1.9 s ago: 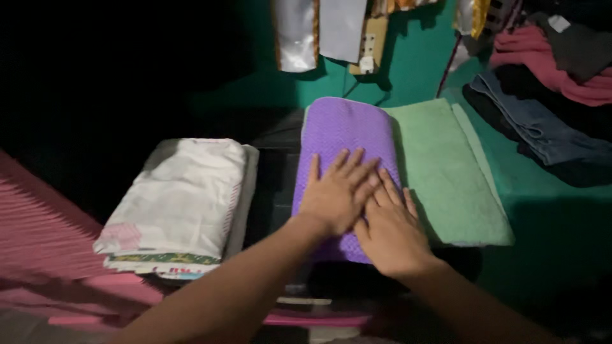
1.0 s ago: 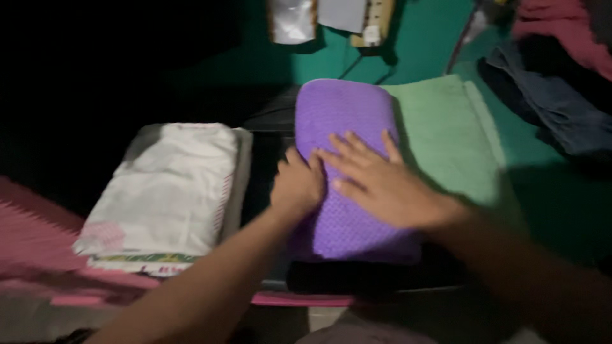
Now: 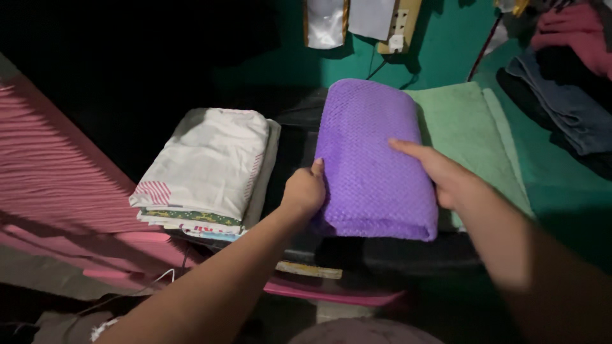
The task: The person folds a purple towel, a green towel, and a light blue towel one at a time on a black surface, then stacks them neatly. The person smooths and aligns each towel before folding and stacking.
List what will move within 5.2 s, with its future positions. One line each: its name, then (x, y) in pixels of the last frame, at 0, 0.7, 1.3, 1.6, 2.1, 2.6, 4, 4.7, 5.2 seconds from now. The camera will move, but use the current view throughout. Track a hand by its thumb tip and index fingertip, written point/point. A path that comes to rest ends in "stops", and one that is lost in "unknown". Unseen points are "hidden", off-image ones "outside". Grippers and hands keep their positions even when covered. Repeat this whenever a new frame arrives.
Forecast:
purple textured towel: (373, 158) (367, 174) (370, 165) (368, 168) (377, 173) (384, 165) (385, 164) (390, 157) (387, 162)
left hand: (322, 158)/(318, 179) (306, 146)/(354, 151) (348, 195)/(319, 169) (363, 201)/(322, 169) (382, 212)/(321, 156) (348, 158)/(329, 141) (388, 136)/(368, 104) (400, 121)/(384, 88) (412, 140)/(396, 111)
right hand: (390, 141)/(389, 154) (334, 157)/(354, 131) (332, 198)/(321, 171) (377, 200)/(402, 166) (377, 109)/(391, 119) (401, 115)/(416, 115) (403, 109)/(410, 125) (448, 169)/(452, 193) (427, 184)/(436, 212)

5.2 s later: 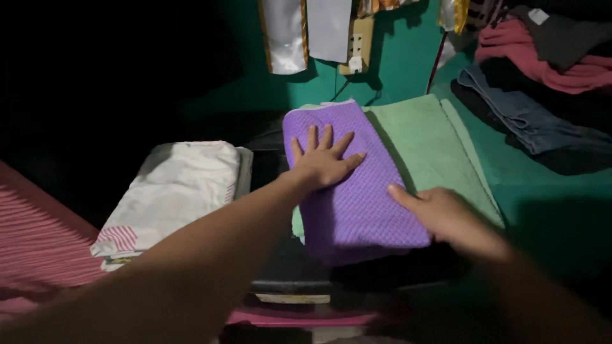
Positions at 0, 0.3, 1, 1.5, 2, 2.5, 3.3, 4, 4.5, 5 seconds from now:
purple textured towel: (350, 180) (344, 187) (297, 202) (281, 201) (297, 203) (362, 190) (348, 185) (355, 188) (358, 192) (356, 199)
left hand: (368, 156)/(352, 130) (340, 221)/(310, 176) (176, 274)/(134, 256) (150, 259)/(180, 246) (245, 234)/(218, 238) (276, 231)/(256, 230) (241, 180)/(247, 176) (272, 216)/(272, 227) (276, 219)/(265, 233) (245, 246)/(273, 238)
right hand: (389, 197)/(403, 222) (352, 147)/(337, 138) (367, 211)/(383, 214) (238, 263)/(226, 230) (332, 165)/(343, 151) (415, 159)/(431, 173) (353, 99)/(344, 103) (420, 157)/(444, 161) (425, 178)/(442, 191) (447, 198)/(428, 179)

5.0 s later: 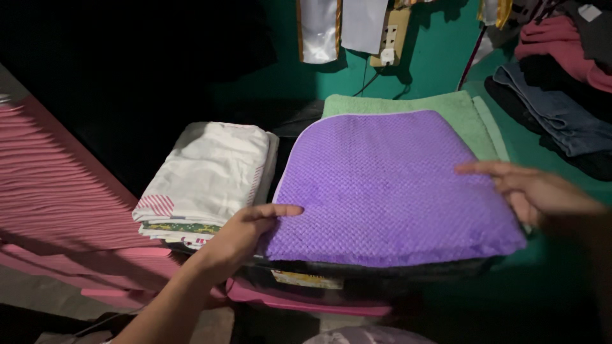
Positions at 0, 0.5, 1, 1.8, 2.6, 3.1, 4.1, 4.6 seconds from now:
purple textured towel: (387, 186) (384, 187) (396, 144) (387, 127) (384, 170) (381, 168) (371, 167) (368, 168)
left hand: (275, 219)/(301, 215) (269, 231)/(299, 209) (272, 143)/(283, 155) (301, 129)/(304, 121) (297, 186)/(293, 200) (364, 162)/(358, 140) (303, 163)/(314, 170) (303, 129)/(310, 141)
right hand: (481, 195)/(461, 175) (478, 207)/(465, 188) (509, 158)/(500, 161) (493, 101)/(478, 112) (466, 144)/(481, 163) (374, 156)/(383, 132) (408, 143)/(432, 128) (409, 147)/(429, 129)

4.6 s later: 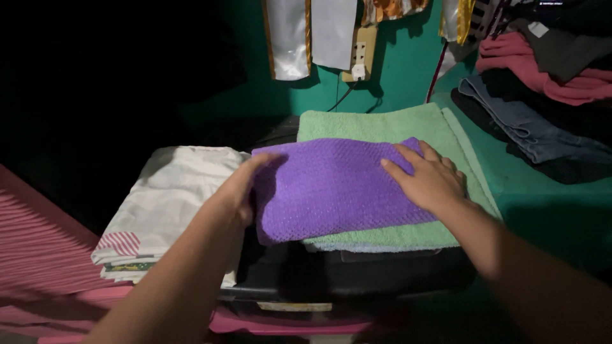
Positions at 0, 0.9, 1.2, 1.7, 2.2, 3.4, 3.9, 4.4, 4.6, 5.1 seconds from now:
purple textured towel: (344, 188) (358, 193) (352, 203) (356, 208) (372, 193) (357, 208) (351, 186) (304, 175) (268, 206) (281, 219)
stack of folded white patterned cloths: (174, 208) (174, 208) (174, 208) (174, 208) (174, 208) (174, 208) (174, 208) (174, 208) (174, 208) (182, 223)
left hand: (275, 155)/(285, 165) (278, 168)/(287, 183) (272, 185)/(283, 203) (275, 197)/(293, 211) (285, 194)/(296, 207) (320, 202)/(299, 225) (291, 181)/(302, 194) (238, 206)/(244, 211) (154, 229)/(110, 255) (179, 238)/(186, 244)
right hand: (382, 165)/(401, 145) (407, 123)/(426, 148) (400, 137)/(424, 159) (400, 142)/(417, 167) (410, 106)/(407, 113) (354, 163)/(351, 149) (418, 156)/(431, 180) (321, 164)/(305, 164) (281, 189)/(270, 192) (296, 196)/(289, 198)

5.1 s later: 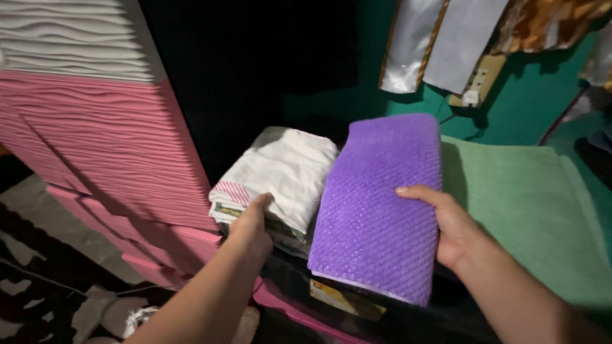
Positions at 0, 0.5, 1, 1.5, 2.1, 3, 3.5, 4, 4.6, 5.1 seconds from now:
purple textured towel: (381, 205) (400, 206) (319, 191) (298, 207) (296, 229) (284, 238) stops
stack of folded white patterned cloths: (277, 183) (286, 151) (282, 54) (275, 140) (281, 161) (286, 173) (286, 172) (299, 178) stops
green towel with dark woven stripe: (512, 210) (512, 210) (512, 210) (512, 210) (512, 210) (512, 210) (512, 210) (512, 210) (512, 210) (541, 207)
left hand: (268, 195)/(269, 204) (277, 145)/(281, 148) (268, 51)/(285, 49) (259, 145)/(272, 142) (266, 184)/(275, 183) (268, 186)/(274, 186) (232, 181)/(189, 171) (327, 186)/(311, 145) (374, 181)/(363, 158) (471, 211)/(450, 151)
right hand: (402, 189)/(385, 191) (426, 194)/(408, 196) (333, 176)/(321, 179) (315, 193)/(310, 196) (330, 160)/(321, 174) (322, 144)/(314, 161) (320, 151)/(335, 156) (377, 258)/(395, 198) (443, 191)/(445, 180) (448, 180)/(455, 135)

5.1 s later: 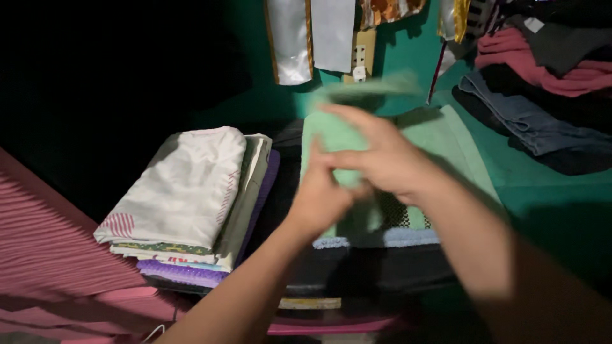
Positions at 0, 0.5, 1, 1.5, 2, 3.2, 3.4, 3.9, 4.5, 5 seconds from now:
stack of folded white patterned cloths: (186, 199) (186, 199) (186, 199) (186, 199) (186, 199) (186, 199) (186, 199) (186, 199) (190, 244) (183, 247)
green towel with dark woven stripe: (392, 167) (305, 173) (308, 162) (319, 198) (317, 197) (319, 194) (321, 197) (327, 201) (324, 206) (321, 202)
left hand: (364, 183)/(333, 133) (147, 151)/(143, 141) (110, 126)/(119, 125) (144, 188)/(132, 183) (164, 167)/(137, 172) (213, 139)/(211, 138) (213, 145)/(182, 162) (87, 178)/(84, 175) (161, 228)/(173, 235) (148, 212)/(182, 219)
right hand: (332, 162)/(333, 116) (435, 202)/(479, 198) (487, 80)/(480, 81) (462, 199)/(484, 184) (461, 206)/(449, 197) (396, 187)/(429, 149) (399, 196)/(428, 174) (451, 189)/(478, 178) (409, 208)/(424, 174) (389, 212)/(410, 182)

